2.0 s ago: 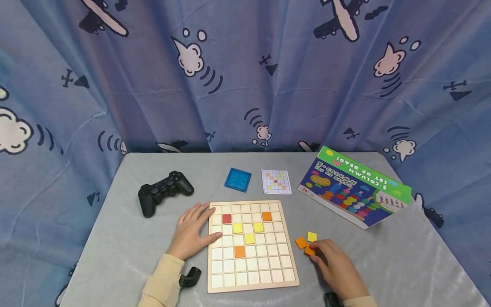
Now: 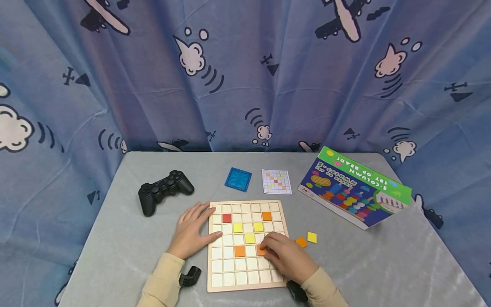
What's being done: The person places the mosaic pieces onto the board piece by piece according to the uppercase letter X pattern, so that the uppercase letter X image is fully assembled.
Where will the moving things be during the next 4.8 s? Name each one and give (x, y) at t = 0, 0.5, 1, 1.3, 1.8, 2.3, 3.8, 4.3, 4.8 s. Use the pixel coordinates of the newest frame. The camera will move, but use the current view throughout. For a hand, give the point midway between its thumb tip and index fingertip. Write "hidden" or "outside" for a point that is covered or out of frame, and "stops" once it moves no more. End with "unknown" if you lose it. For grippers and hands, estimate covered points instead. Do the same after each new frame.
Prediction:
yellow square mosaic tile: (311, 237) (311, 237) (311, 237) (311, 237) (312, 236) (311, 236) (240, 256) (229, 267) (228, 266)
right hand: (270, 251) (271, 252) (279, 245) (311, 236) (318, 238) (317, 236) (249, 260) (237, 270) (235, 269)

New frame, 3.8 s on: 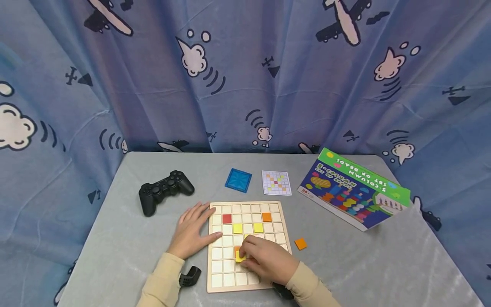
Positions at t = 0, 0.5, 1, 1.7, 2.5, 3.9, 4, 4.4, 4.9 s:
yellow square mosaic tile: (240, 256) (229, 267) stops
orange square mosaic tile: (301, 244) (301, 244) (301, 244) (301, 244) (301, 244) (301, 241) (301, 241) (297, 240) (280, 252)
right hand: (249, 261) (237, 270) (235, 270) (234, 269) (262, 248) (307, 241) (306, 241) (303, 239) (286, 252)

